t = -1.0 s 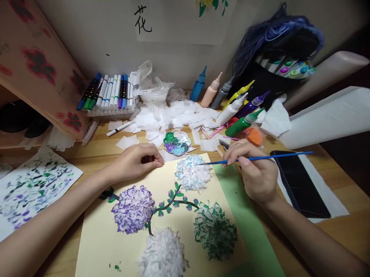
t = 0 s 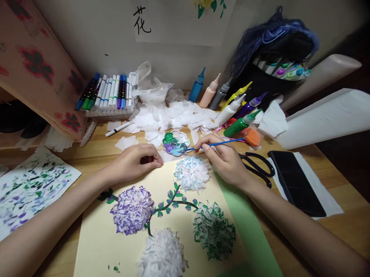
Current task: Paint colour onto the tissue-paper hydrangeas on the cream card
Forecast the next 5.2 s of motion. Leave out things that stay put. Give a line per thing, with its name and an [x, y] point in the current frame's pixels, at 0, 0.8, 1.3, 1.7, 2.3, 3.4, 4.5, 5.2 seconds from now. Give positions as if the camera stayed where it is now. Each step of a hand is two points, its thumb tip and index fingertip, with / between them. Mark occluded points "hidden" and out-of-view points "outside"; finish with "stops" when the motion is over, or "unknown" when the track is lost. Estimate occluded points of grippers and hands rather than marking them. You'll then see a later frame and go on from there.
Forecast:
thin blue paintbrush: [214, 145] [238, 157] [227, 151] [221, 150] [251, 171] [225, 153] [260, 178] [257, 180]
left hand: [162, 163]/[161, 166] [162, 164]/[161, 166] [162, 164]/[162, 166] [162, 164]/[161, 166] [163, 164]/[162, 166] [161, 165]/[160, 167] [162, 192]/[172, 198] [160, 186]/[168, 193]
right hand: [204, 145]/[198, 149] [221, 155]/[214, 165] [212, 151]/[204, 156] [212, 150]/[204, 152] [242, 166]/[234, 169] [216, 151]/[203, 152] [245, 174]/[240, 175] [243, 175]/[236, 177]

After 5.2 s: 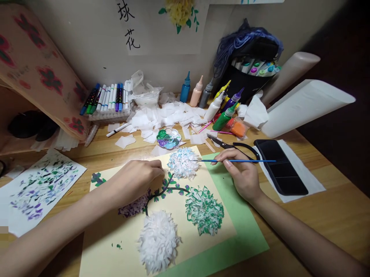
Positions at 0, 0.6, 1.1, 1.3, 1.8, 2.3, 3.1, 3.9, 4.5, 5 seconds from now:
thin blue paintbrush: [235, 161] [235, 162] [230, 164] [228, 163] [196, 140] [229, 147] [233, 161] [233, 157] [198, 141] [229, 148]
right hand: [224, 158]/[219, 161] [221, 160]/[216, 161] [218, 163]/[213, 164] [218, 163]/[213, 163] [190, 139]/[183, 144] [217, 147]/[214, 148] [222, 160]/[220, 162] [222, 154]/[216, 156] [189, 141]/[182, 147] [216, 147]/[210, 149]

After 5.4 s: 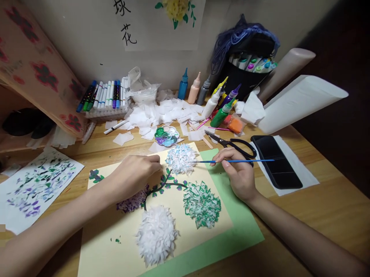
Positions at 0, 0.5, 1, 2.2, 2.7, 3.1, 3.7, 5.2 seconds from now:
thin blue paintbrush: [232, 162] [236, 161] [216, 142] [235, 155] [243, 161] [237, 163] [207, 140] [230, 149]
right hand: [223, 158]/[219, 163] [225, 159]/[220, 162] [208, 141]/[198, 145] [224, 154]/[216, 157] [225, 159]/[216, 160] [224, 161]/[215, 162] [194, 141]/[186, 146] [224, 146]/[220, 149]

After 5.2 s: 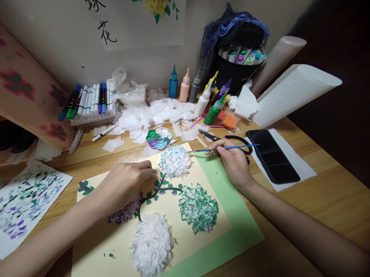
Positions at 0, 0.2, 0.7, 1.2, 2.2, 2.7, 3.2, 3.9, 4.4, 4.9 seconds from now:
thin blue paintbrush: [224, 148] [228, 148] [234, 148] [229, 148] [185, 133] [231, 146] [225, 145] [229, 146] [229, 146] [201, 133]
right hand: [218, 146]/[213, 149] [220, 145]/[215, 148] [224, 144]/[218, 148] [220, 144]/[213, 149] [175, 135]/[173, 142] [222, 143]/[217, 145] [216, 142]/[212, 146] [219, 142]/[214, 146] [219, 143]/[214, 148] [192, 135]/[187, 138]

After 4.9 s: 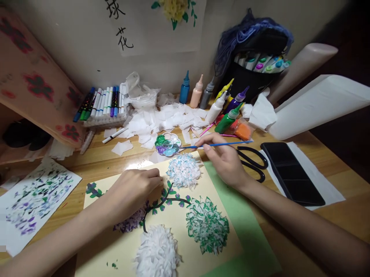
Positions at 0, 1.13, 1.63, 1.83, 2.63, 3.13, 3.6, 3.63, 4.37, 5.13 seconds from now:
thin blue paintbrush: [214, 145] [244, 176] [246, 179] [247, 177] [213, 153] [216, 150] [245, 170] [245, 170] [249, 168] [247, 171]
right hand: [205, 145]/[199, 148] [226, 172]/[222, 174] [229, 174]/[225, 177] [229, 172]/[226, 176] [197, 152]/[188, 158] [206, 149]/[196, 152] [235, 167]/[229, 168] [234, 167]/[229, 168] [238, 164]/[233, 165] [235, 167]/[231, 169]

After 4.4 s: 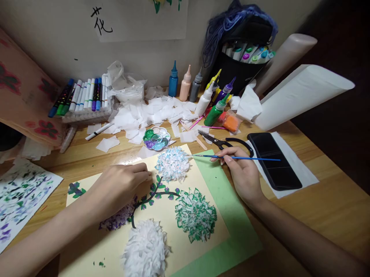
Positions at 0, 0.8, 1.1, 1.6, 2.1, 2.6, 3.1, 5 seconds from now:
thin blue paintbrush: [235, 158] [233, 161] [233, 159] [233, 159] [229, 161] [235, 156] [189, 137] [237, 158]
left hand: [145, 178]/[150, 183] [147, 179]/[151, 181] [147, 179]/[151, 183] [147, 179]/[151, 182] [148, 178]/[152, 181] [143, 177]/[150, 182] [140, 181]/[144, 189] unknown
right hand: [224, 154]/[220, 156] [222, 157]/[218, 160] [223, 156]/[219, 159] [220, 157]/[216, 159] [216, 158]/[212, 160] [223, 151]/[212, 154] [179, 137]/[173, 144] [226, 153]/[219, 158]

